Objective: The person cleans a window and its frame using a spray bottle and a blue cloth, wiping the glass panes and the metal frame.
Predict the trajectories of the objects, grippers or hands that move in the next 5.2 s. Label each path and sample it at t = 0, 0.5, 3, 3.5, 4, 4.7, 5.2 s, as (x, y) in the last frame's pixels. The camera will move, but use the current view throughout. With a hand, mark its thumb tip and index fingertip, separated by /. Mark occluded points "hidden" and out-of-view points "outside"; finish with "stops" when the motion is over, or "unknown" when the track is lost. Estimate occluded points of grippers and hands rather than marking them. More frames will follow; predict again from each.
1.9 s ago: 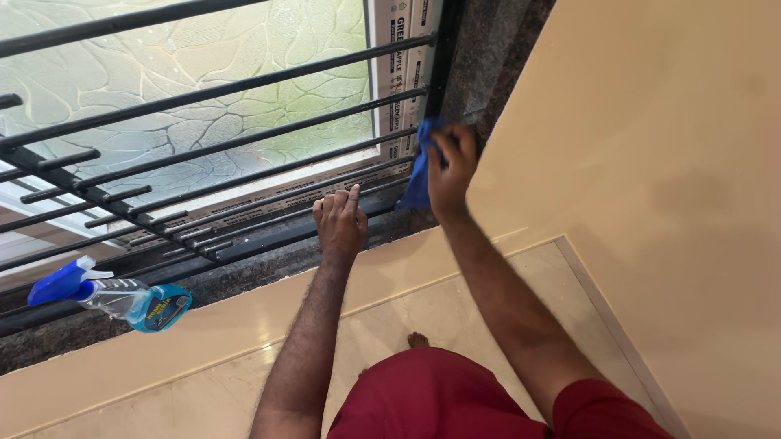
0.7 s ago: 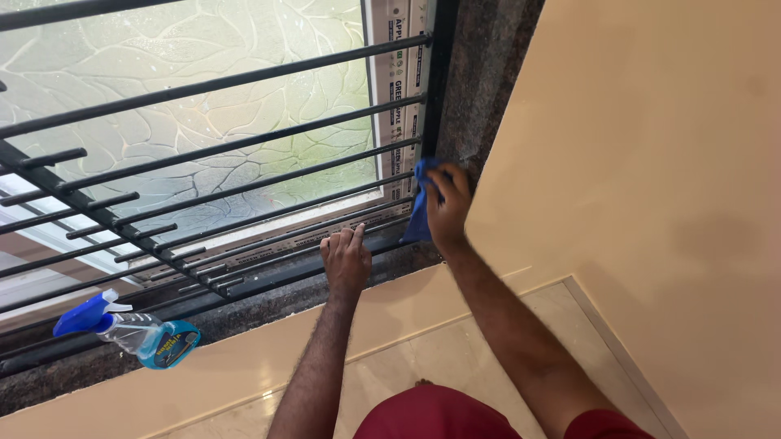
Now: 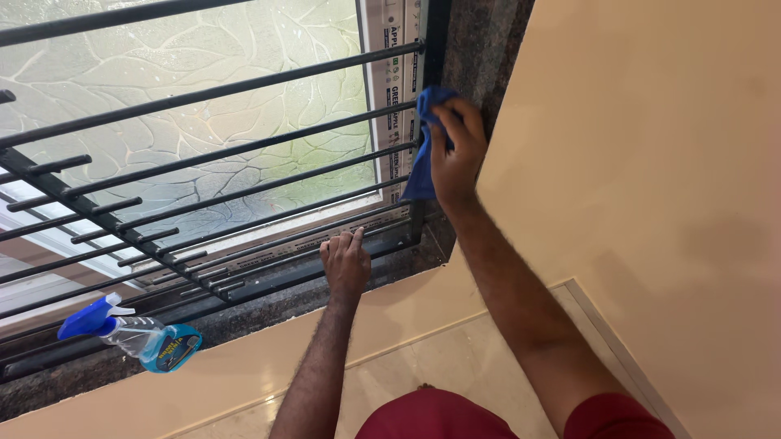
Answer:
blue cleaning cloth: (423, 146) (422, 145) hidden (427, 100) (427, 101) (403, 249) (381, 266)
left hand: (360, 248)/(360, 228) (359, 247)/(359, 227) (361, 248)/(361, 227) (361, 248)/(361, 227) (363, 250)/(363, 225) (351, 248)/(342, 232) (343, 238)/(342, 236)

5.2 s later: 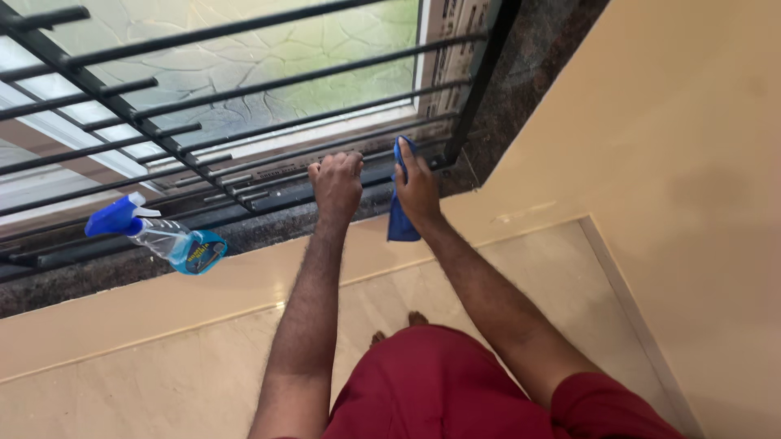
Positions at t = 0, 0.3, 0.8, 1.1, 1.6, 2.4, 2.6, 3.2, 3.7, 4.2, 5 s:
blue cleaning cloth: (399, 195) (429, 192) (402, 199) (432, 188) (413, 198) (430, 193) (424, 199) (414, 200) (381, 207) (424, 175) (347, 190)
left hand: (361, 163)/(360, 160) (370, 167)/(358, 164) (371, 166)/(360, 167) (373, 172)/(366, 167) (366, 181)/(366, 163) (361, 181)/(368, 161) (352, 178)/(350, 161) (339, 176)/(329, 182) stops
right hand: (400, 168)/(404, 139) (429, 161)/(433, 138) (402, 165)/(406, 145) (439, 151)/(448, 134) (412, 160)/(419, 141) (428, 158)/(433, 140) (429, 159)/(436, 141) (413, 161)/(419, 144) (377, 175)/(380, 156) (420, 159)/(435, 139) (358, 198)/(348, 165)

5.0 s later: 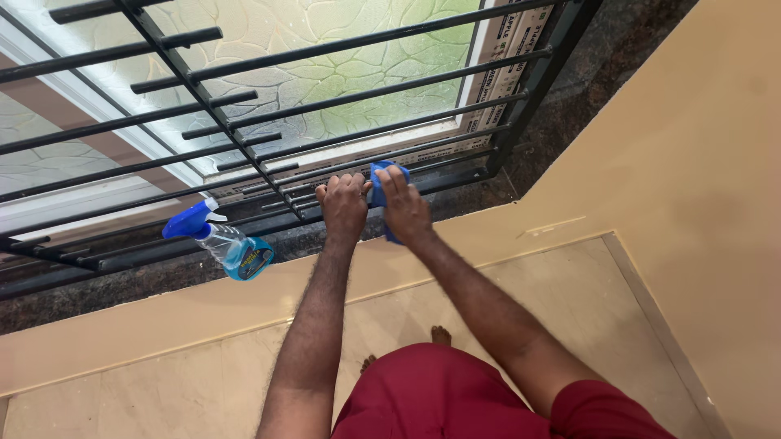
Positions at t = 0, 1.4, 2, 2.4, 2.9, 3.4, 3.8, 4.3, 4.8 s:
blue cleaning cloth: (381, 195) (425, 203) (423, 227) (415, 210) (357, 193) (407, 183) (382, 189) (360, 195) (403, 179)
left hand: (371, 182)/(362, 186) (423, 198)/(413, 183) (420, 202)/(416, 179) (397, 193)/(389, 182) (340, 183)/(338, 184) stops
right hand: (390, 203)/(383, 170) (445, 194)/(445, 175) (425, 214)/(424, 191) (410, 204)/(423, 178) (370, 198)/(361, 175) (408, 177)/(410, 160) (393, 185)/(384, 167) (355, 204)/(368, 168) (407, 193)/(398, 166)

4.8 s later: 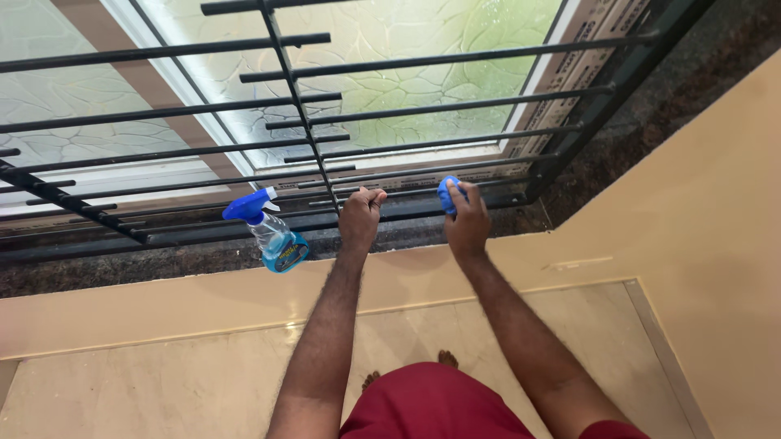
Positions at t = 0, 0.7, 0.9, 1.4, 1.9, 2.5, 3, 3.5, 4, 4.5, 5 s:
blue cleaning cloth: (448, 194) (403, 201) (355, 214) (354, 216) (389, 211) (353, 228) (315, 224) (321, 213) (328, 223) (324, 220) (363, 209)
left hand: (386, 192)/(382, 191) (357, 215)/(349, 205) (341, 217)/(326, 199) (333, 219)/(324, 198) (326, 223)/(321, 197) (341, 243)/(331, 231) (338, 232)/(322, 208) (329, 219)/(326, 201) (319, 216)/(320, 199) (316, 208)/(295, 204) (379, 221)/(340, 205)
right hand: (449, 207)/(445, 181) (410, 212)/(402, 187) (367, 223)/(355, 200) (367, 226)/(355, 201) (395, 222)/(384, 199) (353, 242)/(345, 217) (351, 247)/(342, 216) (384, 249)/(368, 231) (396, 255)/(380, 237) (410, 257)/(395, 239) (367, 235)/(368, 205)

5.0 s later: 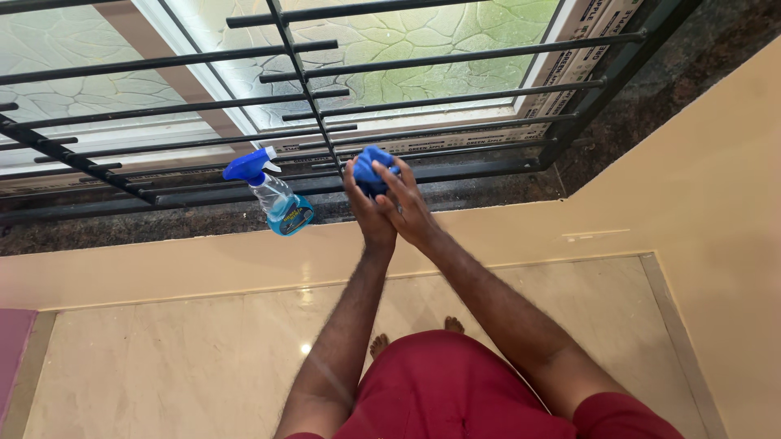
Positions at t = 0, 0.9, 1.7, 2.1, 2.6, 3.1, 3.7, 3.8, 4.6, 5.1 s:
blue cleaning cloth: (373, 169) (356, 163) (360, 173) (365, 171) (356, 165) (394, 146) (365, 146) (387, 146) (485, 133) (453, 134)
left hand: (389, 182)/(350, 165) (346, 178)/(336, 162) (345, 170)/(335, 161) (344, 174)/(335, 160) (342, 175)/(337, 157) (340, 176)/(337, 159) (344, 162)/(331, 144) (348, 157)/(330, 141) (353, 145)/(330, 129) (347, 145)/(327, 125)
right hand: (377, 196)/(378, 165) (352, 165)/(353, 148) (355, 162)/(360, 148) (359, 171)/(370, 149) (354, 171)/(361, 145) (391, 147)/(397, 129) (365, 158)/(366, 135) (384, 152)/(387, 131) (483, 137)/(491, 109) (455, 140)/(461, 113)

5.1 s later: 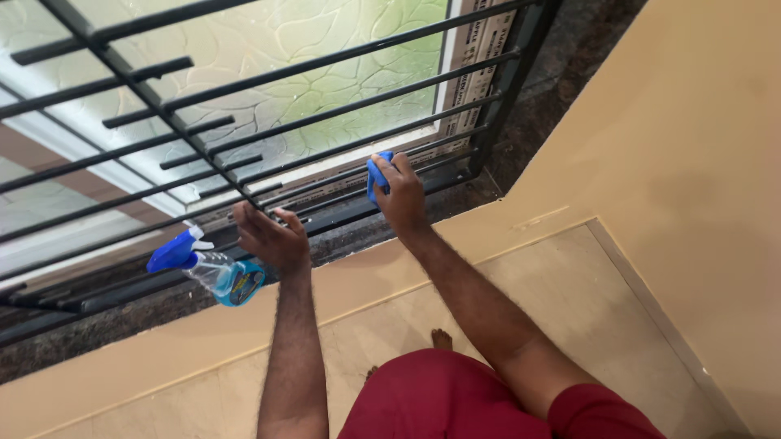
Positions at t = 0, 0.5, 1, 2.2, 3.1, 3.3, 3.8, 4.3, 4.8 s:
blue cleaning cloth: (377, 176) (467, 166) (460, 167) (445, 165) (429, 181) (425, 171) (410, 181) (439, 174) (462, 173)
left hand: (276, 210)/(248, 199) (281, 209)/(252, 197) (308, 224)/(276, 208) (382, 168)/(356, 181) stops
right hand: (381, 181)/(378, 155) (473, 147)/(478, 125) (465, 156)/(473, 124) (451, 159)/(451, 133) (433, 170)/(436, 144) (431, 172)/(429, 147) (418, 175)/(418, 148) (443, 162)/(448, 136) (468, 156)/(474, 129)

